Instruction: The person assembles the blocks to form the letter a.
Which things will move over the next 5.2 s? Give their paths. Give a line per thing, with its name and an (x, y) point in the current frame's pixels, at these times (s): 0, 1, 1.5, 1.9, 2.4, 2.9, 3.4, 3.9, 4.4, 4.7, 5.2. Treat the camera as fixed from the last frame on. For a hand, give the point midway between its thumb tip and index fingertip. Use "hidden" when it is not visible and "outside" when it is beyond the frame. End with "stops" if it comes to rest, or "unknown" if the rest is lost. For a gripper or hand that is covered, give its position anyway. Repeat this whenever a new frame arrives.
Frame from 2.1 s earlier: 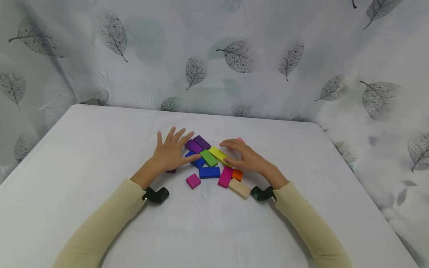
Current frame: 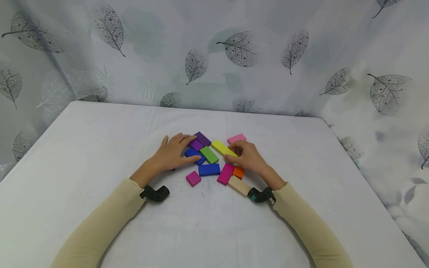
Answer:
long yellow block: (224, 150) (227, 146) (229, 144) stops
right hand: (229, 153) (232, 151) stops

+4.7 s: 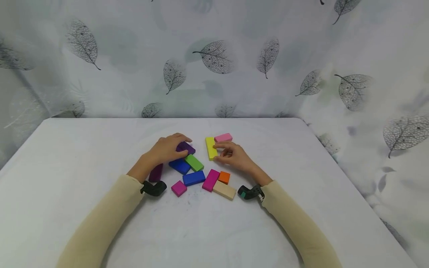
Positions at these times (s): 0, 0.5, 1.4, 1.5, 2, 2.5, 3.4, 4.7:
dark purple block: (187, 148) (187, 148) (186, 147) (186, 147) (187, 147) (188, 144) (192, 141) (196, 140)

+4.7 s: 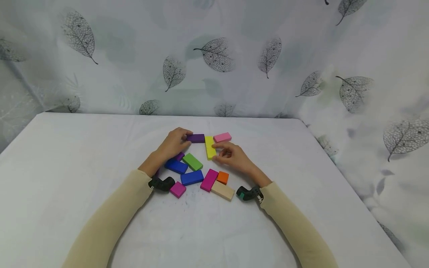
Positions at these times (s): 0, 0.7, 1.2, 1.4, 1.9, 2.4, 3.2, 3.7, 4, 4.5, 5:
bright violet block: (179, 156) (179, 156) (179, 156) (179, 156) (179, 156) (175, 154) (175, 152) (175, 150) (175, 149) (176, 145) (176, 144)
left hand: (193, 138) (193, 138) (189, 139) (188, 141) (185, 148) (179, 152) (176, 152) (176, 150) (176, 149) (176, 146) (175, 145)

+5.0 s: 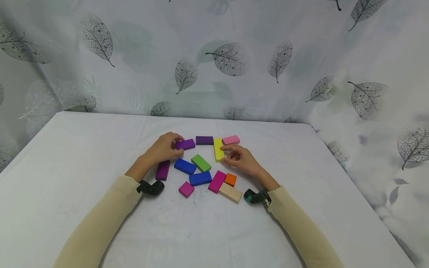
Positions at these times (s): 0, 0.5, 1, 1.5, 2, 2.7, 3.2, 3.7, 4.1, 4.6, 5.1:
left hand: (185, 146) (186, 145) (186, 145) (186, 144) (186, 143) (188, 145) (188, 149) (189, 154) (190, 158) (192, 162) (191, 169)

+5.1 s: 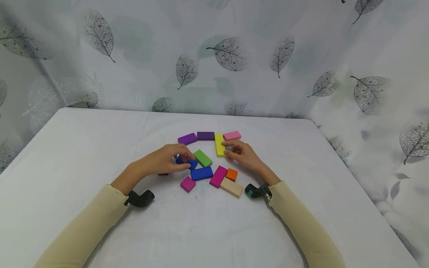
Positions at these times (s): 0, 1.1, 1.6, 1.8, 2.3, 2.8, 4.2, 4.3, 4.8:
small magenta square block: (188, 184) (188, 184) (188, 184) (188, 184) (187, 183) (192, 182) (212, 165) (214, 164) (221, 156)
left hand: (192, 165) (192, 183) (190, 186) (189, 186) (190, 185) (194, 184) (215, 167) (216, 166) (224, 158)

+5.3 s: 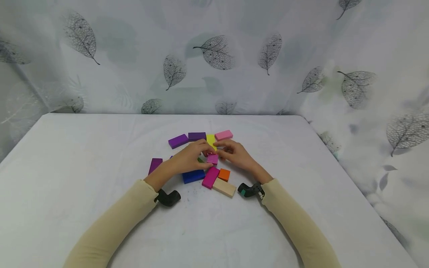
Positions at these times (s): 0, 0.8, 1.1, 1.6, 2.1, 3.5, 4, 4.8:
left hand: (215, 160) (213, 162) (214, 162) (214, 162) (212, 162) (200, 161) stops

